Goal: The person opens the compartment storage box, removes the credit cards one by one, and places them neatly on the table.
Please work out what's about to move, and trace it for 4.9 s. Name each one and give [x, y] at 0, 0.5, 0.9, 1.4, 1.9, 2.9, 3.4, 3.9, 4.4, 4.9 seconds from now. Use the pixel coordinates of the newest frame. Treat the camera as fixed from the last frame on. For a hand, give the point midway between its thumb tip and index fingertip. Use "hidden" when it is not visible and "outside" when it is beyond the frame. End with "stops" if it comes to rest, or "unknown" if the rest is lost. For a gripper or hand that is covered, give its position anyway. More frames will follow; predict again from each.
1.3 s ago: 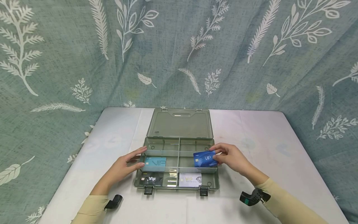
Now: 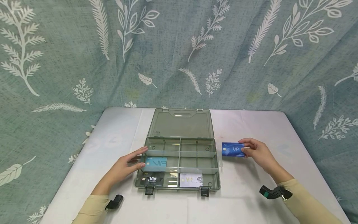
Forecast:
right hand: [233, 145] [232, 145] [231, 146] [230, 146] [230, 147] [233, 147] [233, 148] [227, 149] [219, 153] [211, 158]

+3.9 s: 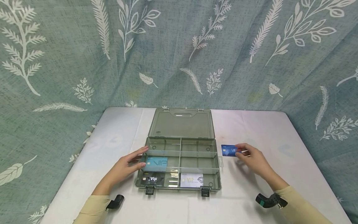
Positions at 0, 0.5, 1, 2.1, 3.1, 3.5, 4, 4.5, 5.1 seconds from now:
right hand: [228, 150] [220, 153] [212, 159] [198, 174] [194, 177] [195, 175] [196, 173] [195, 172] [193, 170]

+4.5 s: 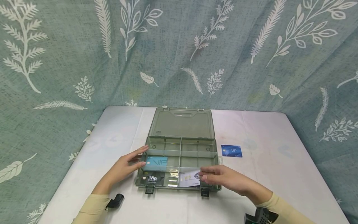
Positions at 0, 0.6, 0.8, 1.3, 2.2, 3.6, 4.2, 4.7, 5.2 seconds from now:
white VIP card: [190, 179] [188, 178] [187, 178] [186, 177] [187, 178] [196, 178] [203, 174] [211, 171] [220, 167]
right hand: [195, 171] [194, 170] [192, 169] [187, 169] [180, 172] [193, 172] [201, 167] [210, 163] [219, 160]

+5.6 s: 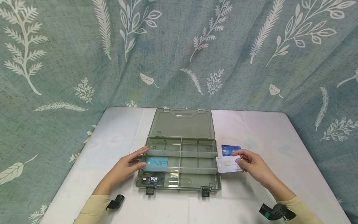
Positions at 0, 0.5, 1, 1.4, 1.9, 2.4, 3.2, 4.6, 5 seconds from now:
white VIP card: [229, 164] [241, 160] [251, 156] [255, 153] [254, 152] stops
right hand: [227, 158] [239, 154] [249, 150] [252, 147] [251, 148] [249, 149] [251, 148] [242, 154] [233, 157]

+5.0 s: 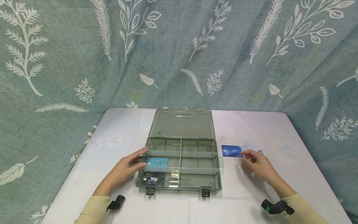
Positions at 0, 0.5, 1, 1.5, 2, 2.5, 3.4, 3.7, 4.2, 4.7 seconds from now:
right hand: [233, 157] [225, 159] [216, 161] [209, 160] [202, 159] [191, 157] [169, 155] [162, 155] [158, 156] [155, 157]

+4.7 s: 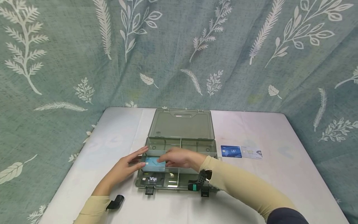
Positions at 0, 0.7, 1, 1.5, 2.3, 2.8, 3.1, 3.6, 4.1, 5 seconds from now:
turquoise VIP card: [154, 164] [154, 164] [153, 163] [151, 162] [151, 160] [151, 161] [152, 161] [154, 160] [157, 160] [165, 159]
right hand: [155, 157] [155, 156] [154, 154] [152, 151] [145, 154] [146, 155] [147, 156] [149, 156] [153, 154] [162, 153]

